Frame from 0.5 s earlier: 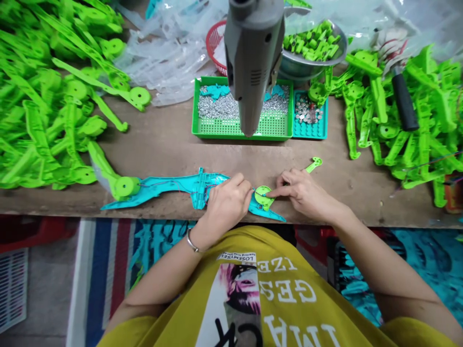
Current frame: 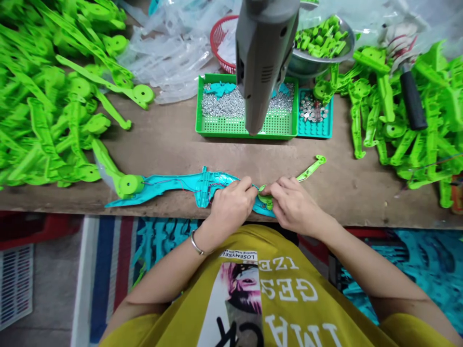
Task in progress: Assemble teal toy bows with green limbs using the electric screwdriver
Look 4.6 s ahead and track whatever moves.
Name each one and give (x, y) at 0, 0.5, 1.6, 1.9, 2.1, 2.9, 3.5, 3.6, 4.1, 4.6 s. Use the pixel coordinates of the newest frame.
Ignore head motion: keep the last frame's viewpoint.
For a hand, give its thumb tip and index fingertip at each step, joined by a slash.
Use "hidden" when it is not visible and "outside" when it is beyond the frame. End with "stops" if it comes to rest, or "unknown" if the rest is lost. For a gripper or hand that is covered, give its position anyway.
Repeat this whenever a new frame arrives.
teal toy bow body: (204, 184) (201, 183) (197, 181) (194, 181) (195, 180) (203, 181) (198, 183) (198, 183) (203, 185) (203, 185)
translucent plastic limb insert: hidden hidden hidden hidden hidden hidden (296, 11) outside (316, 189) (299, 198)
left hand: (254, 193)/(249, 199) (243, 188)/(244, 191) (241, 186)/(244, 190) (243, 187)/(246, 190) (245, 190)/(246, 190) (244, 179)/(246, 178) (246, 168)/(250, 166) (246, 164)/(252, 160) (277, 214)/(281, 181) (278, 217)/(283, 186)
right hand: (274, 201)/(266, 198) (262, 200)/(253, 194) (262, 200)/(251, 194) (263, 199)/(251, 193) (263, 200)/(251, 194) (275, 168)/(265, 169) (287, 25)/(305, 12) (299, 16)/outside (316, 196)/(307, 191) (298, 202)/(288, 198)

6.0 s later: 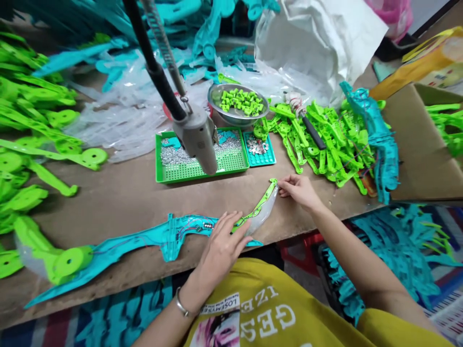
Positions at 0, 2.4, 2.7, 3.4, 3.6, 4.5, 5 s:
green limb cover with round hub: hidden hidden (330, 200) (292, 195) (291, 193) (282, 216) (263, 206)
left hand: (249, 237)/(252, 223) (224, 230)/(228, 213) (244, 232)/(249, 222) (254, 240)/(250, 223) (254, 240)/(250, 223) (277, 259)/(258, 213) (260, 229)/(260, 207)

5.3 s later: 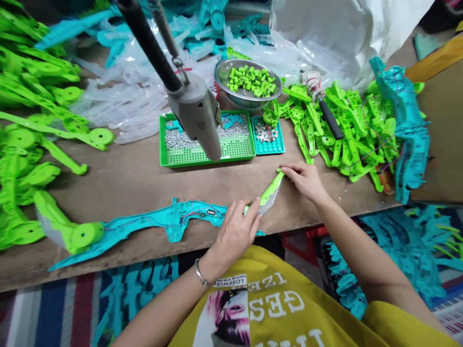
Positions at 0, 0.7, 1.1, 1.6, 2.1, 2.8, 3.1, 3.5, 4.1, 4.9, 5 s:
green limb cover with round hub: (265, 198) (266, 194) (267, 195) (264, 198) (268, 191) (265, 197) (246, 193) stops
grey electric screwdriver: (198, 116) (198, 116) (198, 116) (198, 116) (198, 116) (198, 116) (198, 116) (195, 116) (234, 108) (234, 102) (246, 111)
left hand: (258, 216)/(260, 200) (260, 219)/(264, 195) (260, 221)/(263, 194) (260, 221)/(260, 193) (259, 219)/(259, 192) (260, 222)/(258, 194) (265, 230)/(258, 201) (237, 224)/(244, 211) (231, 221)/(231, 208) stops
right hand: (282, 169)/(279, 167) (275, 174)/(280, 171) (274, 173)/(283, 172) (274, 172)/(278, 175) (261, 193)/(265, 193) (279, 163)/(279, 170) (273, 160)/(283, 148) (185, 154)/(195, 116) (206, 122)/(212, 119) (206, 119)/(212, 112) (210, 139)/(216, 129)

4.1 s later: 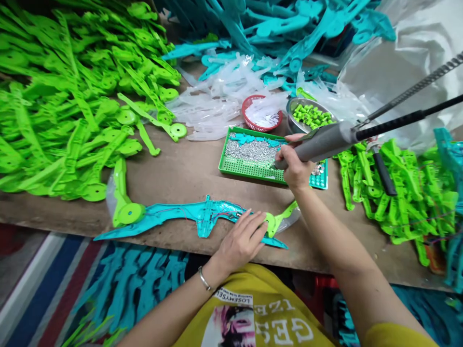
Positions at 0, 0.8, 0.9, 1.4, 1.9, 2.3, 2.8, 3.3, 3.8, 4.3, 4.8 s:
grey electric screwdriver: (322, 145) (330, 142) (368, 162) (344, 228) (343, 203) (318, 148) (309, 142) (383, 205) (344, 202) (347, 148) (333, 140)
right hand: (281, 145)/(285, 143) (286, 145)/(293, 140) (297, 166)/(305, 159) (282, 225)/(286, 217) (278, 206)/(282, 193) (280, 149)/(286, 143) (274, 143)/(278, 140) (318, 199)/(324, 190) (294, 208)/(299, 201) (305, 145)/(312, 139) (295, 143)/(299, 139)

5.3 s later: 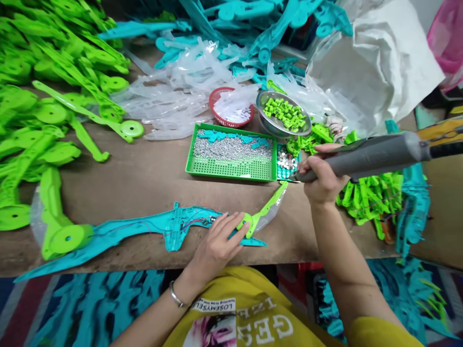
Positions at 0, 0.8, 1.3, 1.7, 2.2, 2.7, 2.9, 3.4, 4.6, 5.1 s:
teal toy bow body: (174, 225) (174, 225) (174, 225) (177, 225) (208, 241) (218, 236) (208, 237) (209, 235) (210, 235) (211, 228)
translucent plastic limb insert: (269, 216) (269, 216) (269, 216) (272, 214) (292, 240) (295, 246) (297, 242) (302, 232) (303, 226) (305, 225)
green limb cover with round hub: (264, 210) (264, 210) (264, 210) (266, 211) (287, 231) (289, 237) (289, 237) (297, 225) (298, 223) (299, 221)
grey electric screwdriver: (365, 159) (350, 163) (332, 160) (336, 160) (299, 153) (250, 127) stops
left hand: (238, 238)/(249, 226) (239, 238)/(250, 226) (239, 238)/(251, 225) (243, 240)/(250, 228) (268, 272)/(282, 261) (234, 232)/(235, 214) (244, 229)/(246, 218) (250, 232)/(256, 228) (254, 235)/(263, 226) (256, 235)/(253, 237)
right hand: (311, 155)/(318, 150) (309, 161)/(316, 157) (292, 168)/(299, 167) (292, 182)/(295, 158) (258, 183)/(269, 162) (261, 189)/(277, 164) (266, 211)/(265, 211) (251, 228)/(251, 228) (262, 236)/(260, 236) (265, 239)/(262, 240)

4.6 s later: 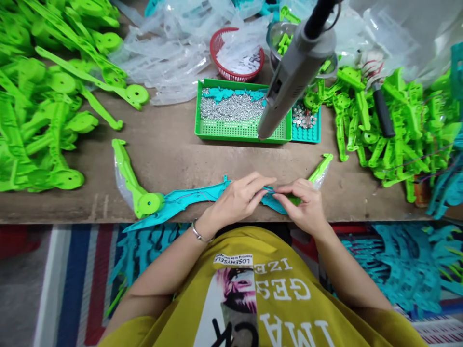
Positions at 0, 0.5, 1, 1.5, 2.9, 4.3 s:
teal toy bow body: (224, 193) (225, 189) (226, 189) (224, 189) (231, 200) (229, 198)
left hand: (266, 192)/(276, 184) (268, 194)/(266, 197) (268, 188)/(269, 193) (268, 186)/(269, 191) (253, 172)/(255, 174) (224, 186)/(231, 185)
right hand: (275, 195)/(273, 194) (278, 199)/(275, 199) (277, 198)/(274, 199) (276, 196)/(274, 198) (280, 199)/(278, 196) (266, 183)/(261, 182)

